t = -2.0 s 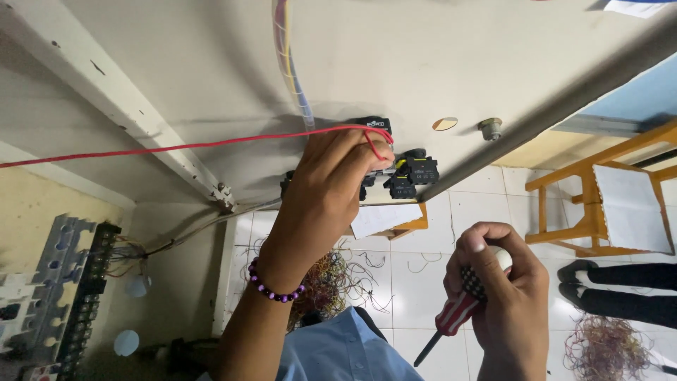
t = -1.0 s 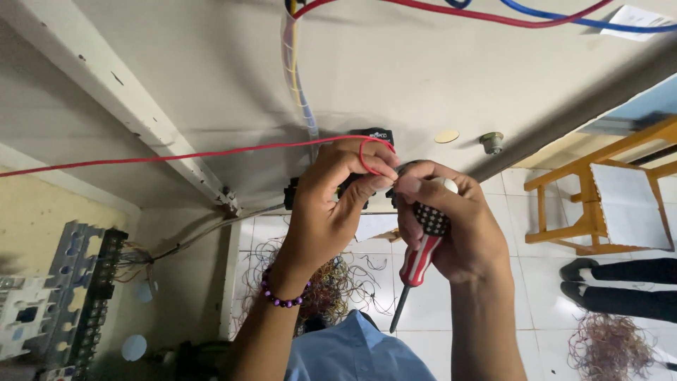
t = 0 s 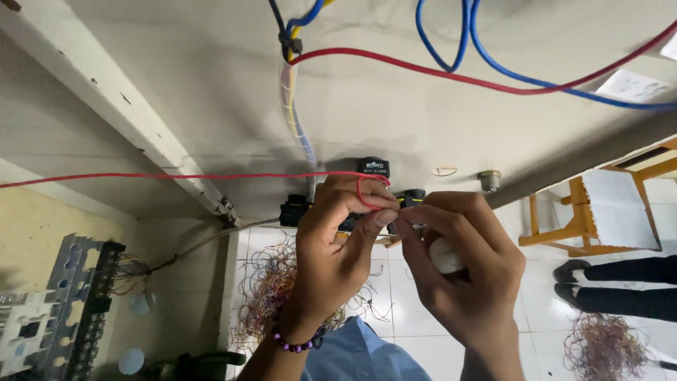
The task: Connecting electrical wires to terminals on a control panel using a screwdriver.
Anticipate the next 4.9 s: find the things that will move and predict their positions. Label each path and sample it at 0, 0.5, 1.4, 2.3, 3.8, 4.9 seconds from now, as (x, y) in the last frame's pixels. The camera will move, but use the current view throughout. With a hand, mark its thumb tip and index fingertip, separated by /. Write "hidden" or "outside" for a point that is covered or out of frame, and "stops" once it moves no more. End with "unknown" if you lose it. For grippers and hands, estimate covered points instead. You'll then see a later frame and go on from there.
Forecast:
stars-and-stripes screwdriver: (444, 257) (457, 263) (466, 304) (449, 344) (465, 317) (462, 320)
thin red wire with looped end: (362, 186) (364, 204) (374, 222) (372, 232) stops
left hand: (386, 210)/(382, 217) (390, 237)/(391, 225) (428, 271)/(430, 255) (421, 282)/(430, 263) (405, 275)/(419, 272) (414, 275)/(416, 273)
right hand: (402, 220)/(407, 216) (424, 229)/(433, 224) (440, 263)/(453, 259) (427, 282)/(439, 271) (425, 268)/(426, 269) (447, 272)/(443, 269)

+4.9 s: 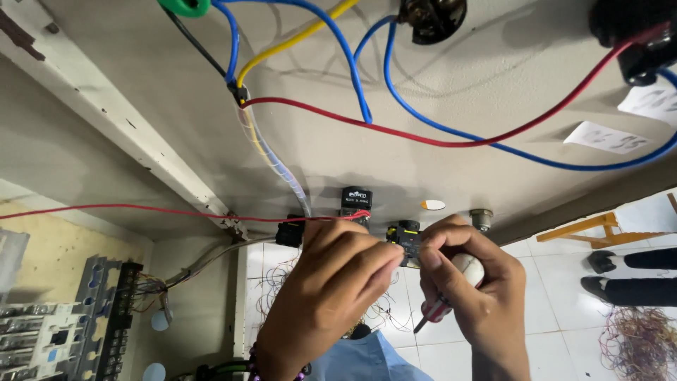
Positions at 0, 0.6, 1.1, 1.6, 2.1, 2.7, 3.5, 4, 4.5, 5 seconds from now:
stars-and-stripes screwdriver: (444, 296) (443, 299) (492, 315) (453, 290) (453, 300) (445, 300) (400, 304) (406, 306) (404, 307) (405, 316)
thin red wire with looped end: (351, 217) (351, 219) (351, 219) (350, 222) (350, 220) (346, 226) (338, 226) (343, 202) (344, 201) (343, 193)
left hand: (392, 256)/(392, 252) (401, 271)/(401, 265) (394, 272)/(395, 267) (384, 263)/(389, 266) (382, 265)/(388, 265) (390, 288)/(381, 269) (355, 262)/(355, 249) (339, 227)/(341, 206) (339, 218)/(343, 202) (337, 213)/(337, 195)
right hand: (427, 252)/(425, 251) (415, 266)/(422, 282) (473, 287)/(482, 328) (405, 269)/(407, 273) (404, 280)/(401, 281) (404, 277)/(407, 275) (372, 275)/(380, 269) (376, 282)/(379, 281) (373, 286)/(376, 283) (378, 291)/(376, 282)

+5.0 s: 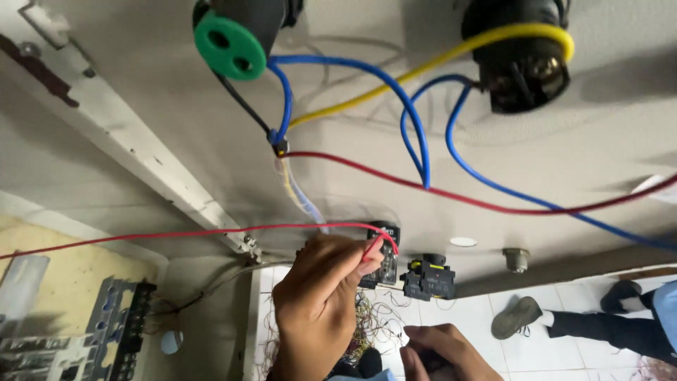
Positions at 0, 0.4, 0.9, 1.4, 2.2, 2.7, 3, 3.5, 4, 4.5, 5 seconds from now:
stars-and-stripes screwdriver: (436, 369) (422, 368) (402, 365) (424, 369) (424, 371) (425, 370) (423, 368) (421, 367) (429, 328) (423, 311) (425, 315)
thin red wire with looped end: (377, 237) (377, 239) (374, 238) (378, 243) (386, 250) (384, 249) (384, 249) (384, 249) (379, 247) (368, 245) (369, 251)
left hand: (369, 258)/(371, 240) (366, 258)/(372, 244) (368, 257)/(371, 244) (371, 260)/(381, 256) (362, 257)/(390, 258) (360, 255)/(383, 259) (357, 255)/(384, 259) (355, 255)/(389, 258) (367, 258)/(389, 259) (371, 265)/(371, 256) (374, 271)/(377, 264)
right hand: (405, 337)/(404, 326) (380, 313)/(380, 280) (376, 318)/(376, 306) (384, 338)/(387, 330) (381, 346)/(385, 332) (382, 347)/(386, 332) (382, 347)/(385, 332) (380, 346)/(384, 330) (388, 297)/(397, 279) (386, 280)/(392, 271) (386, 285)/(393, 275)

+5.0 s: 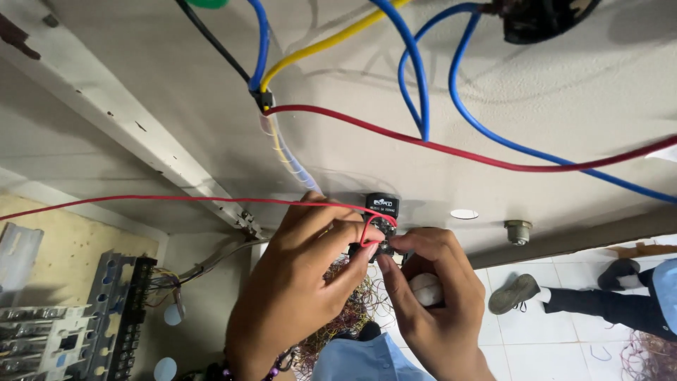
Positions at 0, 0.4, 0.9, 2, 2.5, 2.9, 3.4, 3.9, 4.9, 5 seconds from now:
stars-and-stripes screwdriver: (424, 289) (425, 288) (425, 283) (426, 284) (427, 281) (427, 280) (440, 302) (426, 317) (455, 254) (455, 254)
thin red wire with looped end: (367, 223) (372, 224) (365, 218) (362, 218) (370, 217) (368, 213) (368, 181) (366, 155) stops
left hand: (372, 243)/(375, 237) (377, 241)/(375, 235) (375, 238)/(379, 232) (373, 241)/(373, 239) (380, 236)/(372, 238) (382, 232)/(376, 235) (396, 202)/(397, 195) (395, 171)/(395, 167) (394, 164)/(395, 162) (393, 163)/(396, 162)
right hand: (385, 259)/(392, 249) (385, 258)/(391, 245) (386, 254)/(392, 243) (385, 257)/(393, 243) (385, 254)/(394, 243) (386, 252)/(395, 242) (463, 231)/(456, 242) (448, 310)/(429, 316) (464, 297)/(490, 280) (462, 297)/(487, 278)

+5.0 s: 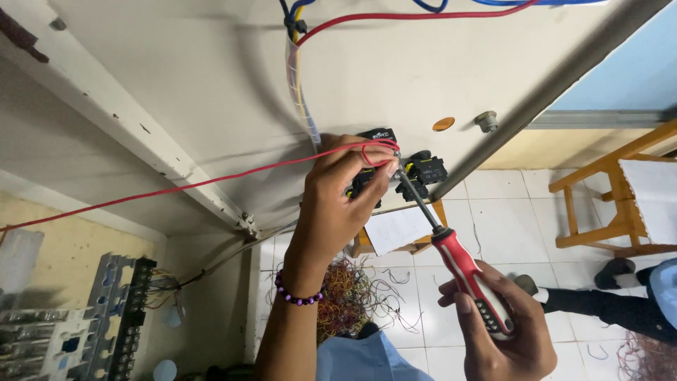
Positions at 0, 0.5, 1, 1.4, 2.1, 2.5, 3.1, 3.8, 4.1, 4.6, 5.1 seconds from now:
stars-and-stripes screwdriver: (453, 254) (438, 257) (443, 253) (452, 258) (447, 254) (448, 253) (446, 250) stops
right hand: (460, 296)/(484, 278) (430, 299)/(449, 287) (450, 303)/(487, 284) (474, 336)/(512, 307) (443, 315)/(492, 305) (455, 320)/(506, 305) (450, 309)/(501, 297) (455, 306)/(497, 296) (455, 311)/(510, 298) (455, 310)/(505, 294) (455, 313)/(500, 292)

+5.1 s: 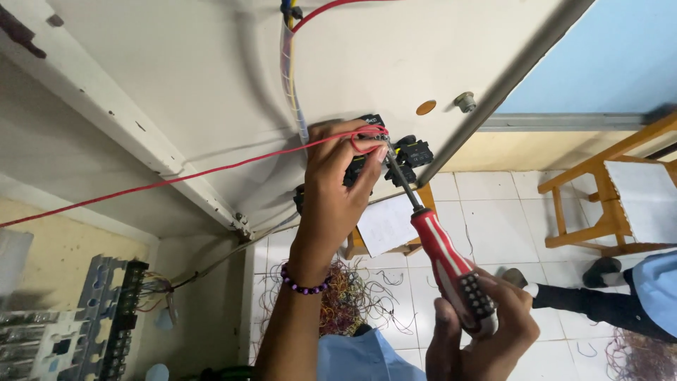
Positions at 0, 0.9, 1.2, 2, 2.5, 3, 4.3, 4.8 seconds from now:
left hand: (381, 148)/(382, 147) (383, 147)/(383, 144) (383, 148)/(383, 145) (382, 145)/(383, 142) (384, 147)/(384, 144) (383, 147)/(384, 146) (381, 151)/(389, 139) (360, 168)/(365, 161)
right hand: (445, 303)/(488, 283) (441, 300)/(489, 273) (447, 297)/(494, 275) (439, 297)/(484, 270) (443, 291)/(489, 270) (440, 290)/(486, 270) (441, 283)/(475, 257) (439, 287)/(475, 261)

